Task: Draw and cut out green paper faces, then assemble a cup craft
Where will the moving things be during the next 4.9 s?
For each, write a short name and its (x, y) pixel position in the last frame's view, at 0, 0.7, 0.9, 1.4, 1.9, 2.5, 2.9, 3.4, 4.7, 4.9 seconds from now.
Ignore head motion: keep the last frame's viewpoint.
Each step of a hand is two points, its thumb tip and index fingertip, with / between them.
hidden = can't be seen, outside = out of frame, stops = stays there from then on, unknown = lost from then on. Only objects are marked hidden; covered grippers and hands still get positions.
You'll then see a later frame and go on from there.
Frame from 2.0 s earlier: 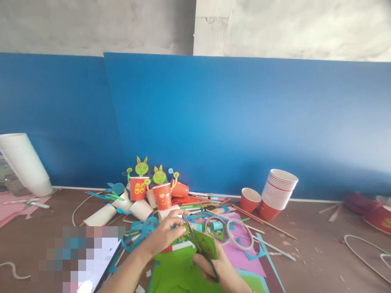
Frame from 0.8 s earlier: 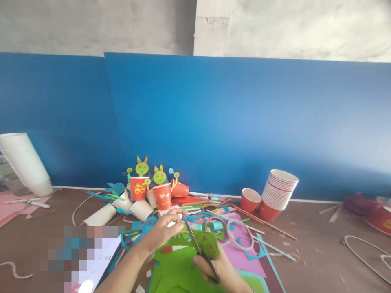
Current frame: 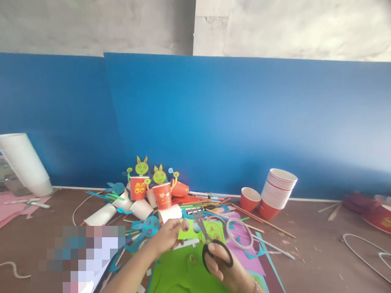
black-handled scissors: (208, 242) (212, 233) (206, 238) (207, 240) (207, 239) (206, 236) (206, 236) (206, 236) (205, 241) (204, 241)
green paper strip with holes: (201, 230) (195, 232) (186, 248) (197, 242) (200, 241) (200, 241) (201, 242) (199, 242) (192, 246) (189, 246)
left hand: (192, 227)/(188, 238) (196, 243)/(195, 232) (193, 227)/(190, 231) (192, 222)/(187, 226) (194, 224)/(188, 227) (194, 225)/(190, 227) (195, 227)/(189, 228) (194, 226)/(189, 226) (191, 221)/(191, 227) (190, 218)/(193, 225)
right hand: (207, 242)/(216, 272) (204, 232)/(206, 241) (198, 240)/(199, 243) (198, 246)/(196, 244) (197, 250)/(196, 239) (197, 250)/(201, 241) (198, 250)/(202, 238) (198, 246)/(199, 239) (194, 242)/(199, 249) (194, 242)/(198, 249)

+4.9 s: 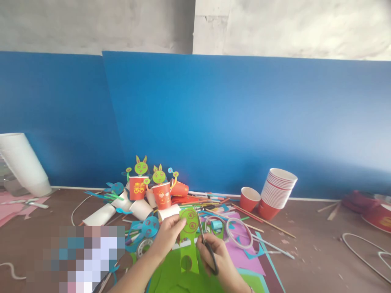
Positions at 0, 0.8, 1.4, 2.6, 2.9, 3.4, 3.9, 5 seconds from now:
green paper strip with holes: (189, 246) (186, 247) (182, 249) (182, 244) (182, 242) (184, 237) (184, 234) (176, 230)
left hand: (189, 218)/(192, 224) (190, 220)/(191, 228) (189, 219)/(188, 230) (187, 220)/(179, 231) (186, 219)/(177, 230) (187, 222)/(178, 232) (186, 222)/(176, 232) (193, 227)/(189, 249)
right hand: (193, 242)/(198, 249) (195, 241)/(198, 250) (193, 244)/(196, 250) (191, 244)/(196, 253) (191, 245)/(196, 254) (191, 249)/(193, 253) (190, 249)/(195, 256) (193, 244)/(194, 250)

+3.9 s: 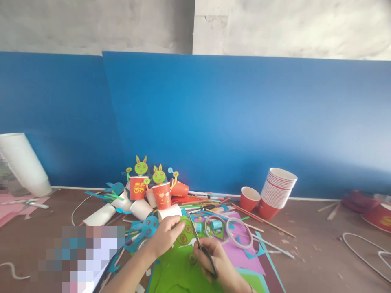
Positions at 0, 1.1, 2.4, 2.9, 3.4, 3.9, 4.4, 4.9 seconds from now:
green paper strip with holes: (184, 234) (176, 230) (174, 225) (173, 226) (172, 226) (172, 224) (173, 223) (173, 219)
left hand: (186, 222)/(176, 232) (193, 227)/(190, 249) (191, 226)/(182, 246) (195, 231)/(189, 249) (194, 231)/(188, 247) (194, 231)/(183, 249) (195, 235)/(184, 251) (192, 228)/(184, 240)

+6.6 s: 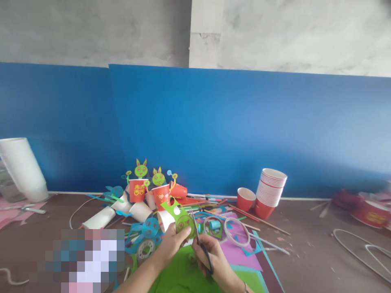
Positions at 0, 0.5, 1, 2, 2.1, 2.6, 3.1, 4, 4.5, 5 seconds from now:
green paper strip with holes: (178, 215) (179, 214) (181, 212) (184, 212) (185, 212) (188, 211) stops
right hand: (189, 244)/(194, 250) (189, 243)/(193, 249) (189, 245)/(194, 249) (190, 245)/(195, 250) (190, 245)/(195, 249) (189, 245)/(194, 248) (189, 242)/(193, 245) (192, 240)/(196, 234) stops

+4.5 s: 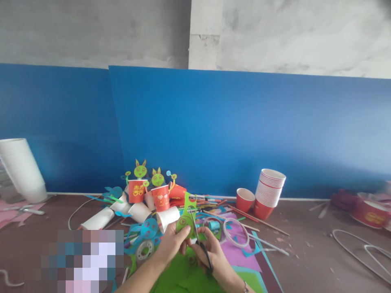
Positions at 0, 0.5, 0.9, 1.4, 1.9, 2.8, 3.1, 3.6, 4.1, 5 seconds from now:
green paper strip with holes: (190, 212) (189, 211) (190, 211) (193, 211) (195, 212) (196, 214) (199, 217) (199, 217) (201, 222) (202, 222)

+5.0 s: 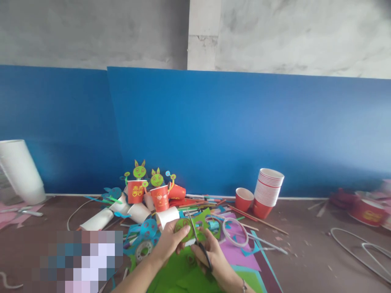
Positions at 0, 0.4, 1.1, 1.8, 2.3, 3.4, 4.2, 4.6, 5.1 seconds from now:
black-handled scissors: (197, 242) (196, 242) (196, 242) (197, 242) (197, 243) (197, 243) (199, 240) (215, 246) (218, 251)
green paper strip with holes: (201, 221) (203, 226) (205, 229) (205, 231) (205, 234) (204, 234) (204, 228) (208, 228) (211, 230)
round green paper face: hidden hidden hidden hidden hidden (180, 228) (180, 231) (186, 246) (195, 256)
left hand: (192, 225)/(190, 232) (192, 228)/(189, 234) (191, 226)/(188, 233) (190, 226)/(188, 232) (190, 227)/(187, 230) (189, 229)/(186, 233) (187, 228)/(186, 231) (191, 249)/(191, 244) (187, 263)/(193, 249)
right hand: (188, 244)/(194, 233) (188, 245)/(194, 234) (188, 246)/(194, 234) (188, 245)/(195, 236) (186, 248)/(196, 241) (187, 248)/(197, 243) (190, 240)/(196, 231) (212, 247)/(214, 238) (225, 253)/(222, 251)

